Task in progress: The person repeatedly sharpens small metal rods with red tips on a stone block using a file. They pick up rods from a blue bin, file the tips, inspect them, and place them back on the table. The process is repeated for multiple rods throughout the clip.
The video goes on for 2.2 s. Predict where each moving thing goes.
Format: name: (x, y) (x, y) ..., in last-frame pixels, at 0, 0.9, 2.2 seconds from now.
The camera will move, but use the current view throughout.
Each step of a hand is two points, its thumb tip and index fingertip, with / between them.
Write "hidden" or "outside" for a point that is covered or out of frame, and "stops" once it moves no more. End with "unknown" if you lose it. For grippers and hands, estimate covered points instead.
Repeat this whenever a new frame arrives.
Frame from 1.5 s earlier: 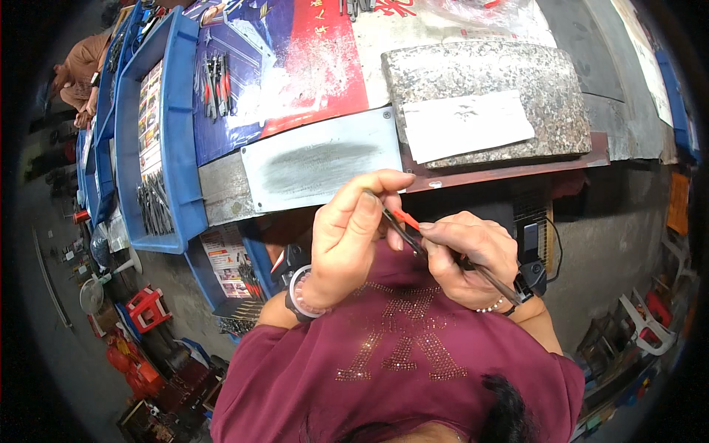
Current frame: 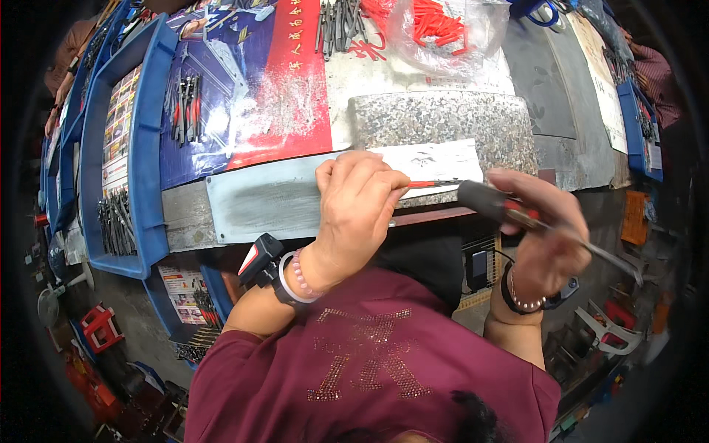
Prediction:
metal file with black and red handle: (543, 226) (509, 300) (449, 190)
left hand: (397, 188)/(403, 182) (376, 192)/(377, 183) (377, 194)/(378, 183)
right hand: (563, 216)/(504, 175) (454, 217)/(436, 193) (393, 188)/(391, 172)

